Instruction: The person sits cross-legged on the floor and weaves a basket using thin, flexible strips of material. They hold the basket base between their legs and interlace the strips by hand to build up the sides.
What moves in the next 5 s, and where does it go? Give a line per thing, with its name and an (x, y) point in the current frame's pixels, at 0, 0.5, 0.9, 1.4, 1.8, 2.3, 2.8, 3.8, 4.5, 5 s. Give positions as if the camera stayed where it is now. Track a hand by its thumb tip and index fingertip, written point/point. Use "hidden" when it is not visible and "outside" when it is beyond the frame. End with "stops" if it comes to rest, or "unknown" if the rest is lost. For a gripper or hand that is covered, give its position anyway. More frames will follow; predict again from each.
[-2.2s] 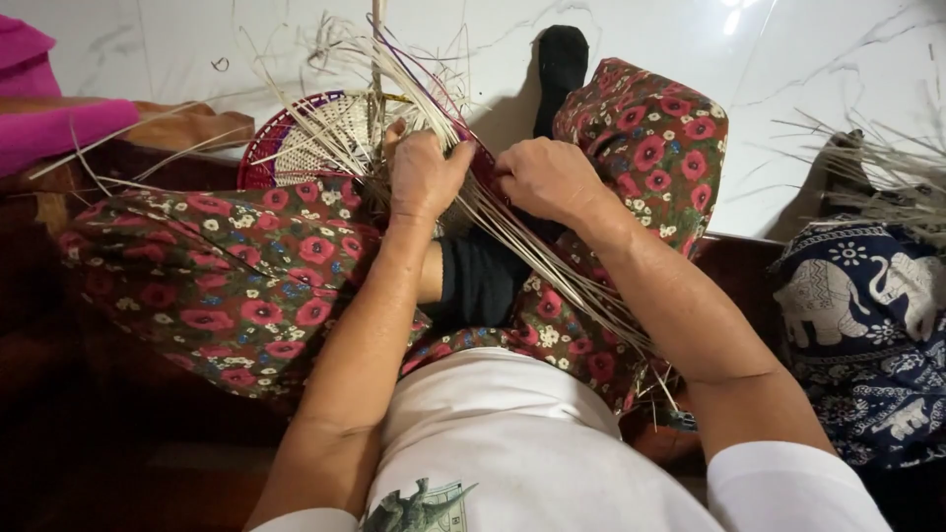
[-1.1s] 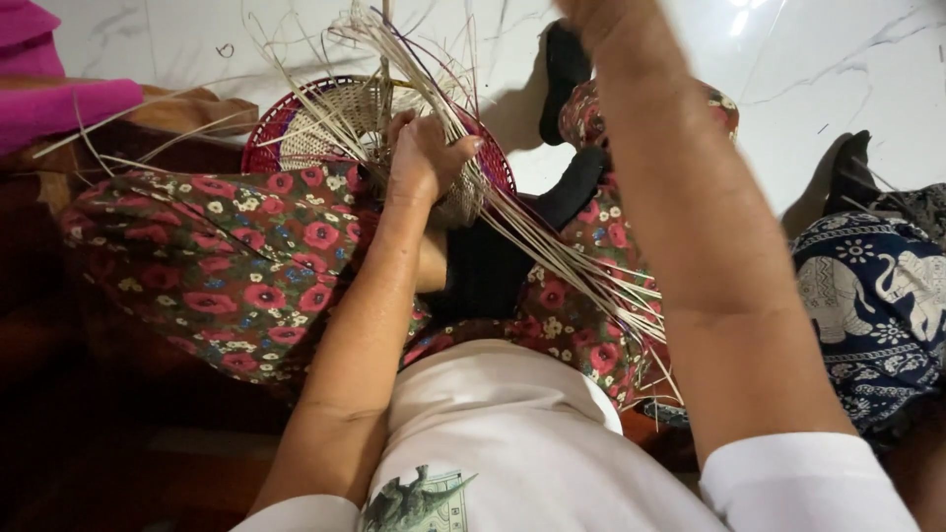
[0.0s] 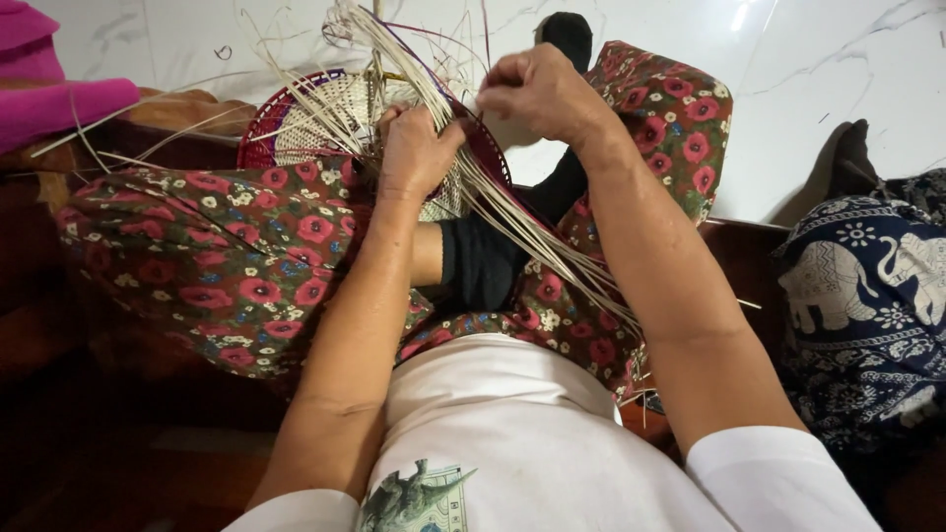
left hand: (462, 121)/(434, 141) (464, 128)/(437, 143) (481, 120)/(456, 150) (462, 131)/(463, 147) (459, 114)/(443, 130) (469, 114)/(441, 140) (432, 140)/(440, 145) (483, 131)/(447, 151) (467, 125)/(446, 133) (464, 140)/(435, 144)
right hand: (481, 98)/(485, 109) (473, 112)/(470, 119) (487, 152)/(485, 151) (445, 96)/(432, 96) (498, 127)/(478, 132) (508, 141)/(513, 156) (509, 199)/(461, 135) (644, 263)/(653, 279) (507, 146)/(475, 123) (468, 116)/(477, 118)

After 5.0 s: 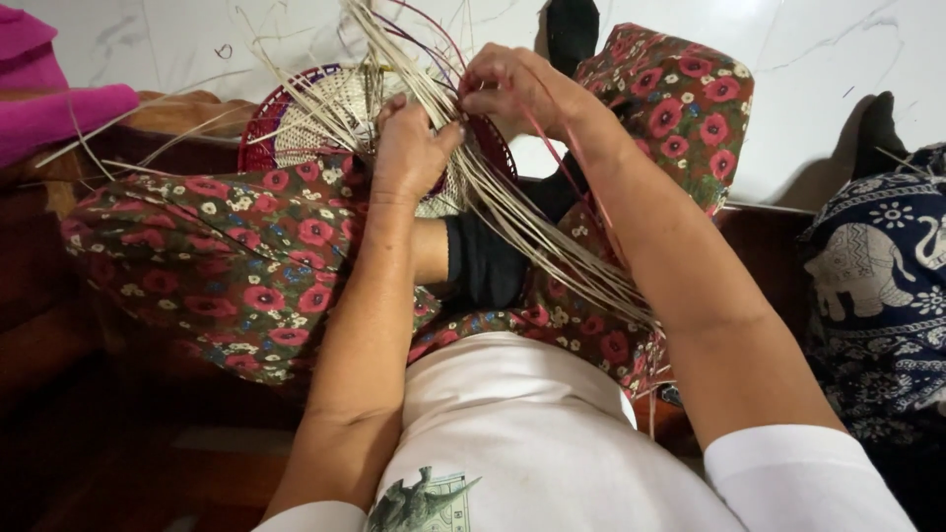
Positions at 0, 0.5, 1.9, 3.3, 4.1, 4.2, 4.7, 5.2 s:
left hand: (458, 126)/(429, 132) (469, 114)/(451, 124) (475, 115)/(439, 129) (468, 108)/(433, 129) (462, 113)/(433, 127) (462, 111)/(434, 134) (477, 106)/(439, 129) (457, 109)/(438, 127)

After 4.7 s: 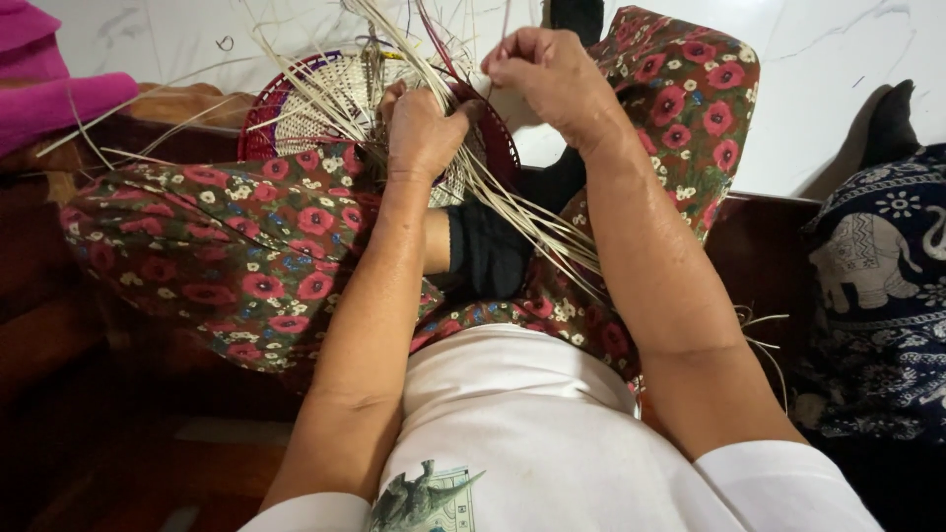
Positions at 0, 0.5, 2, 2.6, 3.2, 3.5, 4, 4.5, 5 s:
left hand: (484, 100)/(445, 124) (464, 104)/(445, 122) (473, 101)/(438, 124) (478, 97)/(458, 128) (470, 114)/(457, 127) (484, 98)/(448, 134) (471, 110)/(450, 119) (456, 114)/(454, 107) (467, 111)/(446, 129)
right hand: (497, 71)/(493, 79) (490, 107)/(486, 107) (475, 94)/(482, 97) (470, 113)/(470, 117) (459, 90)/(461, 100) (498, 91)/(478, 87) (479, 100)/(453, 89) (483, 105)/(470, 103) (481, 148)/(471, 138)

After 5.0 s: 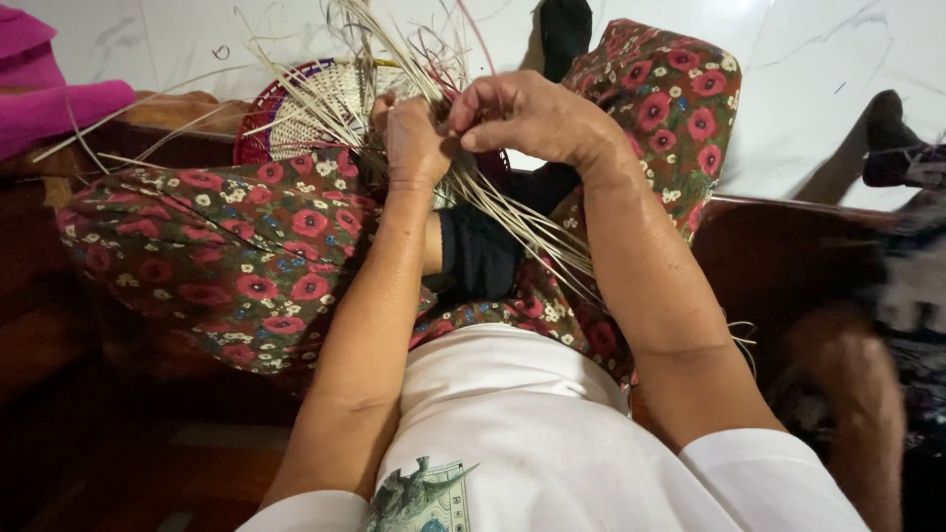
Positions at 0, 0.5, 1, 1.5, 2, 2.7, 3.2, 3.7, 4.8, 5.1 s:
round woven basket with red rim and loose strips: (368, 132) (369, 133) (367, 134) (365, 136) (366, 135) (370, 151) (403, 150) (403, 150) (345, 115) (335, 126)
left hand: (458, 110)/(438, 127) (462, 106)/(433, 129) (448, 92)/(419, 115) (464, 106)/(437, 128) (454, 110)/(440, 132) (479, 114)/(435, 118) outside (389, 89)/(393, 90) (424, 99)/(411, 100) (426, 90)/(403, 60)
right hand: (471, 139)/(461, 129) (502, 112)/(491, 120) (485, 122)/(456, 104) (471, 96)/(473, 102) (471, 108)/(461, 103) (471, 257)/(479, 245) (719, 429)/(690, 423) (810, 316)/(789, 303) (491, 107)/(469, 78) (453, 79)/(447, 67)

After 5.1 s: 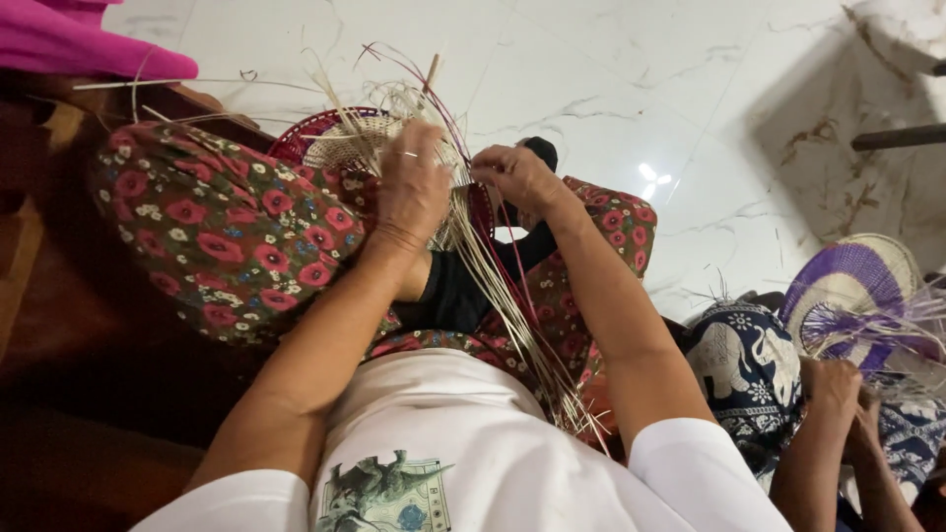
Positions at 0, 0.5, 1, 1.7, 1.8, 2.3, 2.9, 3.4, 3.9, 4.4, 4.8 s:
round woven basket with red rim and loose strips: (378, 171) (387, 174) (390, 171) (390, 166) (386, 166) (384, 164) (390, 165) (386, 165) (389, 165) (394, 161) (397, 159)
left hand: (453, 171)/(447, 146) (518, 258)/(505, 241) (510, 164)/(482, 174) (484, 163)/(460, 159) (489, 168)/(466, 164) (568, 126)/(541, 143) (488, 157)/(464, 158) (581, 133)/(591, 131) (504, 142)/(468, 156) (488, 158)/(474, 161) (604, 86)/(618, 86)
right hand: (470, 171)/(467, 162) (484, 179)/(485, 166) (496, 175)/(494, 173) (490, 175)/(482, 170) (485, 178)/(480, 170) (489, 188)/(494, 191) (492, 174)/(492, 174) (498, 183)/(501, 181) (484, 170)/(484, 172) (491, 173)/(480, 162) (484, 153)/(495, 163)

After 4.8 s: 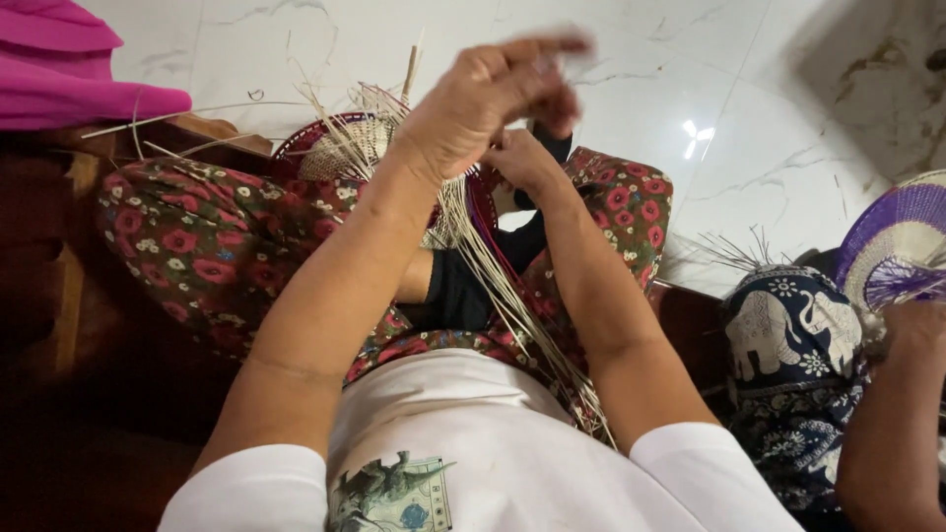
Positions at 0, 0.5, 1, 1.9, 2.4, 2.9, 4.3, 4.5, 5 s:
round woven basket with red rim and loose strips: (378, 174) (381, 175) (381, 177) (377, 178) (378, 173) (373, 176) (348, 116) (336, 116) (357, 129)
left hand: (555, 78)/(577, 72) (495, 126)/(453, 174) (480, 156)/(467, 167) (475, 135)/(459, 152) (392, 55)/(391, 46) (451, 167)/(442, 161) (320, 110)/(324, 107) (164, 77)/(153, 69) (23, 136)/(27, 157)
right hand: (470, 153)/(483, 163) (481, 164)/(487, 172) (479, 171)/(474, 166) (480, 164)/(497, 162) (474, 161)/(467, 164) (461, 179)/(462, 172) (434, 108)/(438, 123) (436, 118)/(439, 129) (452, 149)/(453, 154)

